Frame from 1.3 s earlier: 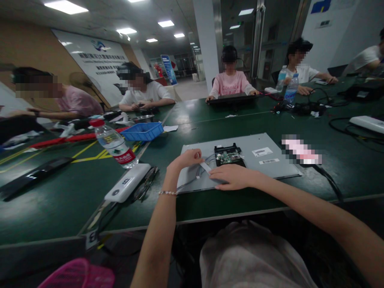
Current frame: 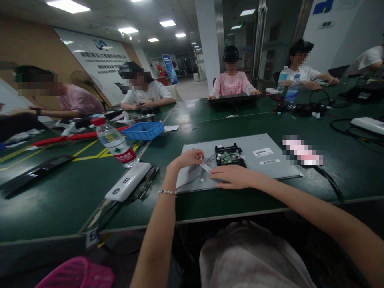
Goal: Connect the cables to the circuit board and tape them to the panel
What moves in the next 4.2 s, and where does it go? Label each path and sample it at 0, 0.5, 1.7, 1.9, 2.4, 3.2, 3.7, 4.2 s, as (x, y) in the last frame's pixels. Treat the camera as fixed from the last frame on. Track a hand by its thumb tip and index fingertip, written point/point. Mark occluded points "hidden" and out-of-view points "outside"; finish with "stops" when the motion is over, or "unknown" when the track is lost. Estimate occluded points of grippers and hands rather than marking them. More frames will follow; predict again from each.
long white tape strip: (205, 166) (204, 166) (198, 158) (198, 158) (199, 160) hidden hidden (195, 152)
short white tape strip: hidden hidden (245, 156) (245, 156) (253, 152) (246, 145) (242, 141) (241, 141)
left hand: (202, 162)/(203, 160) (194, 160)/(198, 161) (193, 155)/(199, 155) (194, 154)/(198, 150) (198, 151)/(202, 148) (216, 155)/(215, 154) (214, 152)/(216, 150) (226, 146)/(223, 141)
right hand: (219, 187)/(210, 181) (218, 187)/(211, 181) (244, 157)/(241, 154) (244, 158)/(242, 156) (253, 146)/(253, 146) (224, 144)/(222, 147) (247, 143)/(242, 140) (247, 143)/(241, 141)

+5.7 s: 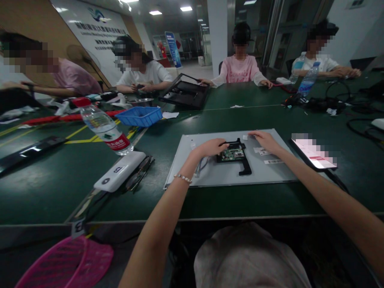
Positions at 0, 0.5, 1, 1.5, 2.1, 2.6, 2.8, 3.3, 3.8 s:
short white tape strip: (246, 137) (245, 138) (245, 139) (247, 139) hidden hidden hidden (256, 150) (254, 149)
left hand: (229, 145)/(228, 146) (228, 148)/(228, 141) (224, 155)/(221, 133) (221, 163)/(220, 137) stops
right hand: (255, 136)/(248, 134) (248, 142)/(243, 138) (247, 142)/(244, 138) (248, 138)/(246, 138) (226, 143)/(223, 144) unknown

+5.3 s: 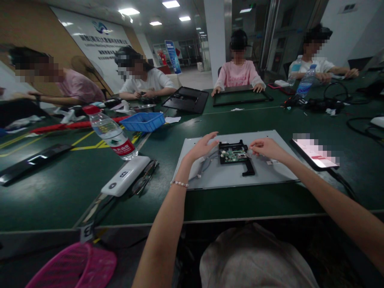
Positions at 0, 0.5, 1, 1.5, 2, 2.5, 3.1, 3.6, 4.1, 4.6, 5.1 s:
long white tape strip: hidden (201, 156) (203, 154) (206, 162) (206, 162) (211, 165) (211, 165) (207, 162) (205, 154) (198, 153) (197, 150)
short white tape strip: (250, 152) (250, 153) (250, 153) (251, 153) (251, 152) (251, 152) (250, 152) (250, 154) (252, 155) (252, 155) (261, 148)
left hand: (219, 145)/(219, 135) (202, 147)/(200, 146) (200, 147)/(200, 148) (207, 149)/(201, 157) (206, 151)/(201, 155) (208, 165)/(203, 163) (211, 165)/(203, 163) (206, 147)/(200, 151) (198, 149)/(201, 150) (196, 144)/(199, 138) (219, 145)/(218, 139)
right hand: (251, 149)/(249, 150) (251, 150)/(249, 151) (251, 150)/(249, 152) (251, 150)/(249, 151) (251, 150)/(249, 152) (251, 150)/(249, 152) (250, 151)/(249, 153) (250, 156)/(249, 155) (257, 148)/(256, 148) (253, 158)/(251, 156) (263, 144)/(257, 144)

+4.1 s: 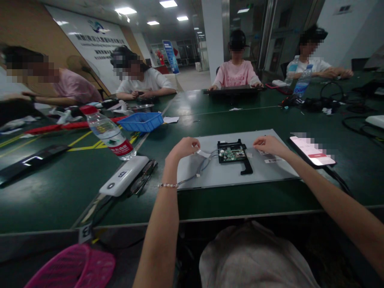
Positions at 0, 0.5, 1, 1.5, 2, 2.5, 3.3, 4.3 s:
long white tape strip: (203, 154) (196, 152) (195, 150) stops
short white tape strip: (250, 154) (250, 154) (259, 147) (252, 142) hidden hidden (249, 141) (246, 141)
left hand: (197, 149)/(199, 149) (195, 144)/(197, 138) (217, 145)/(216, 138) (224, 155)/(220, 140) (225, 156)/(222, 141) (225, 156)/(221, 141) stops
right hand: (255, 147)/(253, 147) (251, 157)/(249, 155) (260, 143)/(255, 143) (256, 142)/(249, 141) (225, 145)/(221, 145) (230, 138)/(226, 140) (251, 143)/(247, 140) (250, 143)/(246, 143)

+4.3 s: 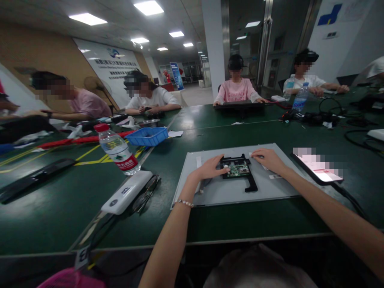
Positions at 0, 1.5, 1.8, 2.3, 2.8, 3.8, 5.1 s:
short white tape strip: (251, 155) hidden hidden hidden (259, 159) (254, 161) (249, 168)
right hand: (255, 157)/(251, 157) (240, 154)/(237, 154) (228, 156)/(226, 157) (230, 159)/(226, 157) (269, 157)/(266, 153) (257, 161)/(255, 161) (251, 168)/(249, 167)

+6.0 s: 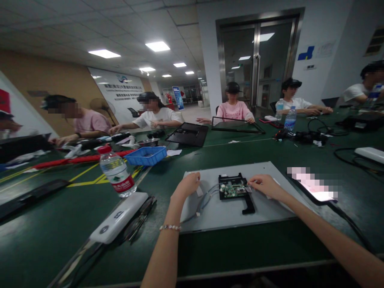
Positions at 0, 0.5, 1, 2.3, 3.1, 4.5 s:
long white tape strip: (199, 190) (204, 183) (207, 193) (209, 199) (212, 200) (209, 197)
left hand: (198, 182)/(201, 181) (204, 175)/(205, 176) (207, 182)/(206, 179) (211, 185)/(211, 185) (210, 198)/(207, 195) (204, 190)/(205, 191)

